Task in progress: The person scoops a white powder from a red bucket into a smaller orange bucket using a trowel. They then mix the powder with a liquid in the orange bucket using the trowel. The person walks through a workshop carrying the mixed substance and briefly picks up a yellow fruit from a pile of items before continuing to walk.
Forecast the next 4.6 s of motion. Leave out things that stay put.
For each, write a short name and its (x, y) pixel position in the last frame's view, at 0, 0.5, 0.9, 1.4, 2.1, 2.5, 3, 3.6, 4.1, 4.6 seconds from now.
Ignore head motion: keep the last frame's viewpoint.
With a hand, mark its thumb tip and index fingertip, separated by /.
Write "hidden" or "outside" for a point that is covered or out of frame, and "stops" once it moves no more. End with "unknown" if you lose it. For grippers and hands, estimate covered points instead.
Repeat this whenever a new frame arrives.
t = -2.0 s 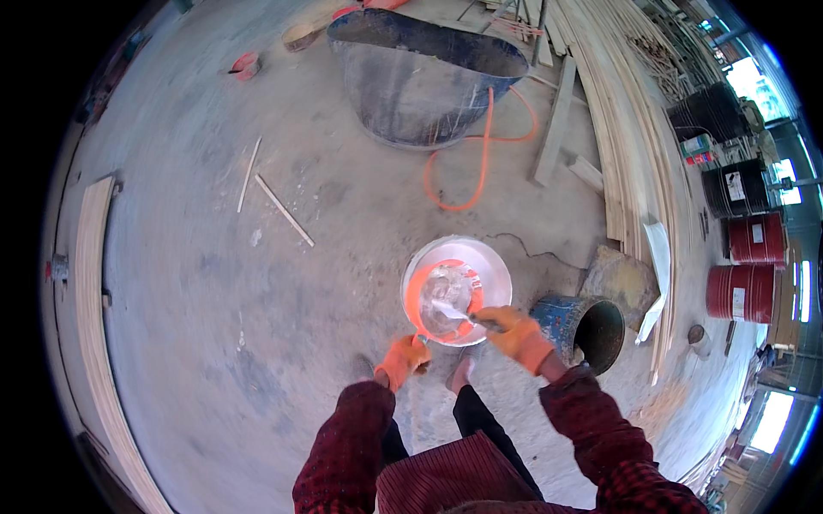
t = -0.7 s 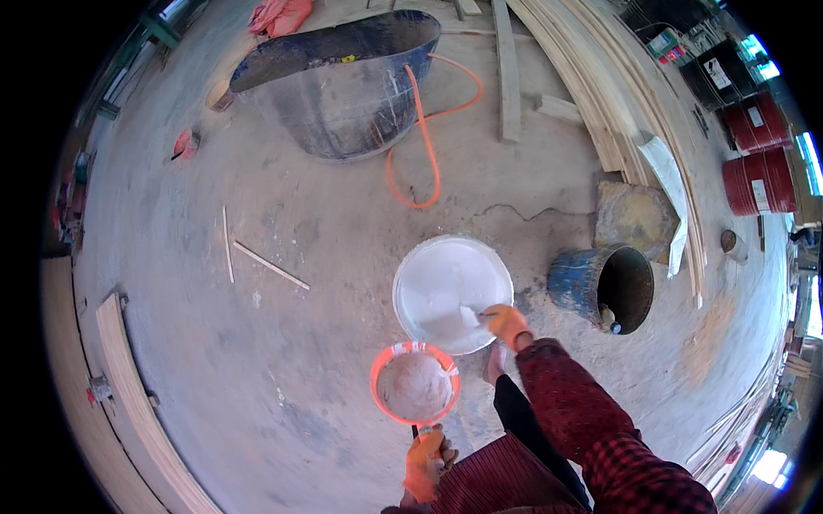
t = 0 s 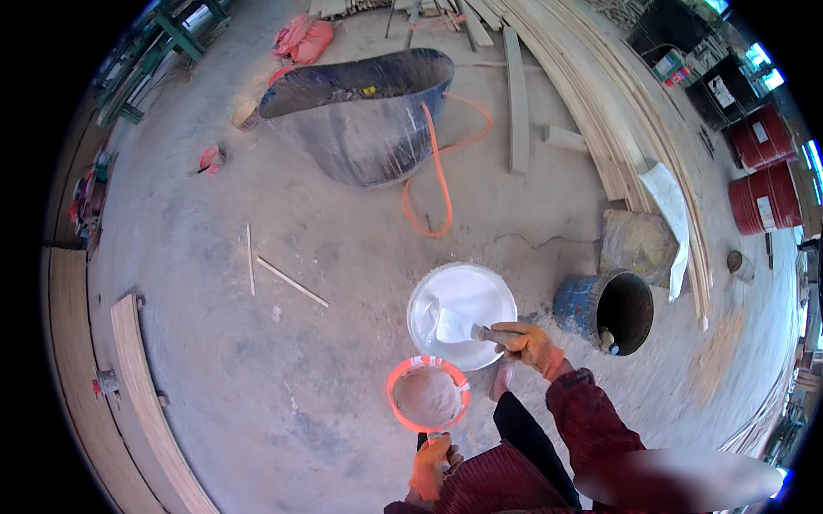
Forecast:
orange plastic scoop bucket with handle: (428, 393) (455, 371) (390, 391) (196, 348) (128, 265) (130, 175) (168, 122) (204, 121) (206, 125) (216, 120)
small metal trowel: (473, 332) (456, 408) (384, 433) (214, 381) (138, 230) (129, 184) (166, 127) (198, 129) (200, 134) (212, 129)
left hand: (446, 440)/(448, 441) (455, 429)/(457, 434) (371, 478)/(388, 459) (238, 411)/(237, 395) (142, 269)/(141, 264) (137, 189)/(139, 186) (168, 129)/(171, 131) (196, 134)/(198, 137) (193, 144)/(196, 145) (210, 137)/(210, 139)
right hand: (505, 345)/(494, 332) (475, 436)/(461, 411) (509, 451)/(505, 422) (493, 416)/(496, 406) (297, 204)/(307, 205) (249, 120)/(257, 122) (237, 80)/(243, 81) (242, 117)/(244, 112) (245, 120)/(250, 119) (245, 103)/(246, 105)

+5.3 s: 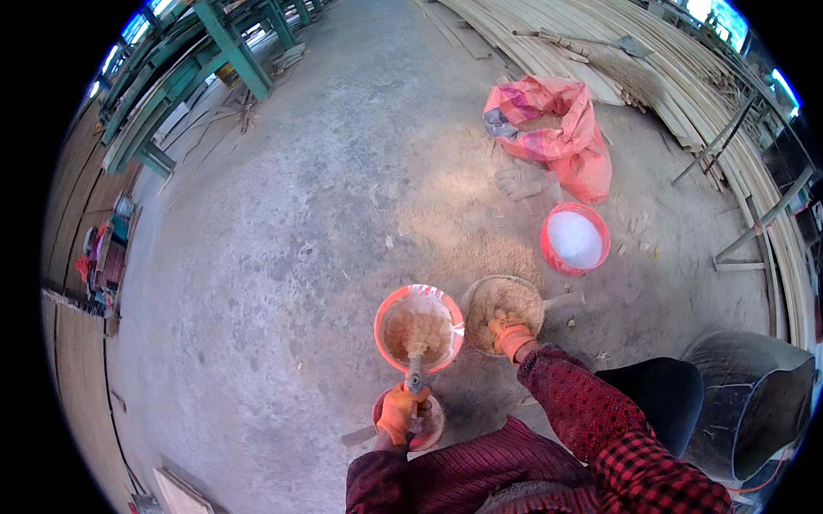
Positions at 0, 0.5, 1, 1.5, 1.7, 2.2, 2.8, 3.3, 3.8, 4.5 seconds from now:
orange plastic scoop bucket with handle: (419, 329) (423, 325) (422, 328) (403, 332) (402, 327) (418, 334) (429, 334) (414, 321) (417, 331) (383, 321)
small metal trowel: (415, 362) (418, 370) (415, 373) (401, 374) (400, 373) (413, 366) (420, 361) (410, 351) (411, 359) (393, 352)
left hand: (426, 391)/(423, 391) (431, 385)/(427, 386) (429, 396)/(425, 399) (416, 393)/(415, 389) (414, 391)/(413, 390) (426, 392)/(421, 390) (425, 396)/(419, 395) (420, 389)/(416, 383) (417, 395)/(412, 392) (411, 378)/(408, 378)
right hand: (497, 334)/(493, 317) (466, 306)/(465, 295) (435, 274)/(438, 271) (507, 321)/(504, 308) (509, 321)/(505, 308) (516, 300)/(516, 293) (432, 287)/(426, 278) (443, 286)/(442, 272) (421, 304)/(412, 299) (416, 353)/(390, 332)

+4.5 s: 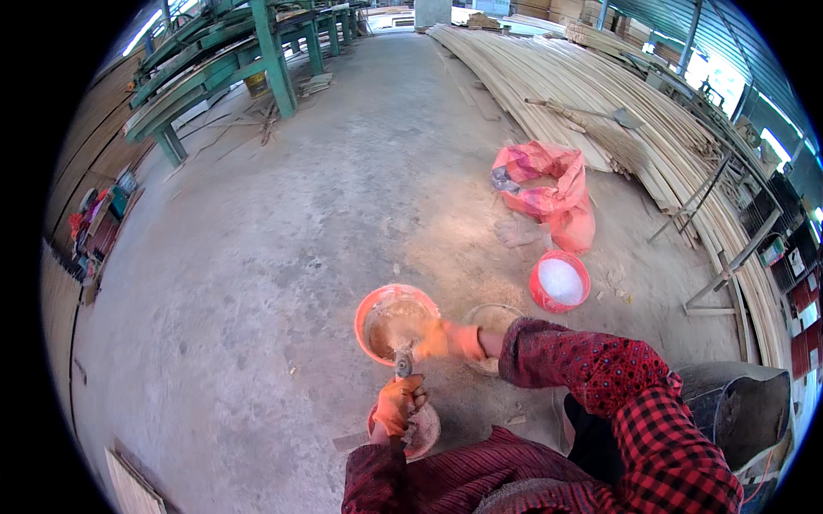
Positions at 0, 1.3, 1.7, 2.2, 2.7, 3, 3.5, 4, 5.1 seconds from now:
orange plastic scoop bucket with handle: (397, 325) (409, 327) (413, 330) (425, 327) (431, 342) (432, 342) (415, 360) (458, 327) (505, 331)
small metal trowel: (403, 355) (421, 346) (424, 320) (445, 318) (447, 356) (444, 344) (420, 370) (484, 353) (519, 356)
left hand: (417, 380)/(413, 381) (426, 380)/(423, 388) (435, 381)/(430, 388) (438, 382)/(430, 386) (441, 392)/(436, 394) (443, 400)/(437, 399) (423, 406)/(421, 409) (455, 387)/(454, 383) (501, 379)/(493, 377)
right hand: (429, 352)/(405, 333) (444, 358)/(430, 347) (460, 361)/(445, 347) (470, 311)/(466, 325) (453, 366)/(457, 362) (437, 342)/(437, 352) (436, 379)/(426, 373) (488, 357)/(492, 355) (530, 366)/(524, 355)

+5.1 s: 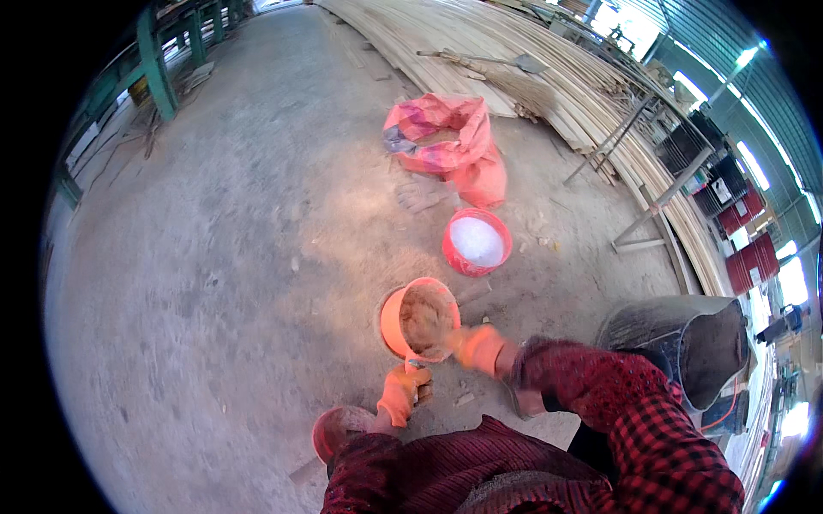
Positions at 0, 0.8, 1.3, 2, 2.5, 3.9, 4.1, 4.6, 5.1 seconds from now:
small metal trowel: (444, 341) (444, 285) (439, 317) (425, 287) (426, 309) (454, 332) (428, 356) (417, 346) (439, 300)
left hand: (431, 373)/(422, 373) (429, 381)/(423, 378) (436, 379)/(429, 377) (427, 377)/(419, 376) (436, 382)/(427, 380) (420, 392)/(417, 391) (423, 389)/(422, 388) (428, 399)/(422, 395) (413, 398)/(411, 393)
right hand: (459, 349)/(449, 338) (446, 304)/(436, 294) (445, 325)/(447, 326) (446, 307)/(432, 295) (440, 312)/(436, 309) (468, 342)/(467, 336) (433, 362)/(436, 366) (439, 361)/(430, 353) (455, 316)/(444, 299)

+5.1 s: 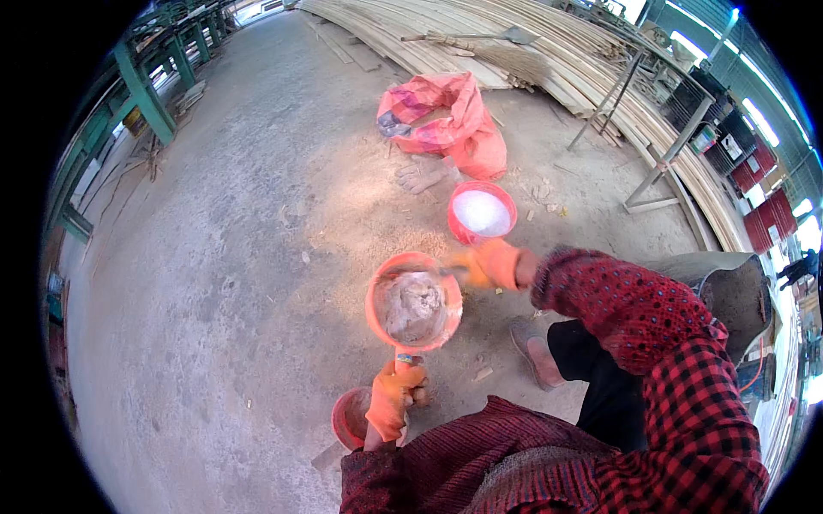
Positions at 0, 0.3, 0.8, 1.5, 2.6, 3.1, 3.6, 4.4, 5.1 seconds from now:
orange plastic scoop bucket with handle: (414, 302) (397, 299) (355, 308) (339, 331) (358, 319) (421, 303) (438, 262) (460, 266) (403, 301)
small metal trowel: (437, 271) (415, 328) (362, 298) (359, 335) (362, 306) hidden hidden hidden (436, 300)
left hand: (420, 373)/(418, 368) (417, 375)/(414, 363) (386, 373)/(392, 361) (366, 392)/(369, 401) (390, 382)/(386, 382) (399, 368)/(401, 370) (414, 364)/(417, 363) (442, 368)/(445, 366) (416, 375)/(415, 366)
right hand: (457, 286)/(445, 271) (428, 335)/(432, 336) (398, 310)/(380, 294) (409, 313)/(407, 304) (387, 302)/(376, 291) (420, 320)/(415, 313) (426, 322)/(424, 312) (441, 301)/(446, 293) (448, 312)/(442, 298)

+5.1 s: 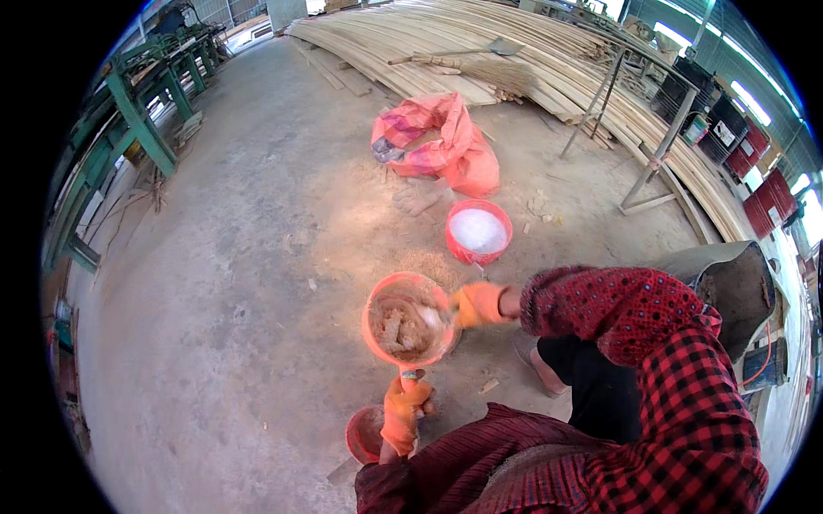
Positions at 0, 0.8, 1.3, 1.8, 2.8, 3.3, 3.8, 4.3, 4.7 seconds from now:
orange plastic scoop bucket with handle: (409, 320) (433, 333) (416, 334) (428, 333) (421, 322) (426, 338) (429, 330) (432, 320) (440, 314)
small metal trowel: (440, 317) (417, 333) (432, 347) (437, 344) (430, 314) (432, 366) (434, 329) (447, 333) (439, 290)
left hand: (425, 389)/(424, 380) (439, 399)/(437, 392) (439, 395)/(438, 387) (444, 396)/(438, 388) (442, 391)/(442, 383) (445, 398)/(448, 394) (436, 394)/(437, 386) (454, 373)/(450, 370) (453, 372)/(451, 369)
right hand: (452, 328)/(446, 315) (431, 339)/(423, 334) (454, 352)/(445, 343) (460, 345)/(454, 344) (446, 320)/(444, 315) (460, 358)/(455, 356) (463, 322)/(453, 319) (471, 356)/(458, 347) (471, 308)/(460, 301)

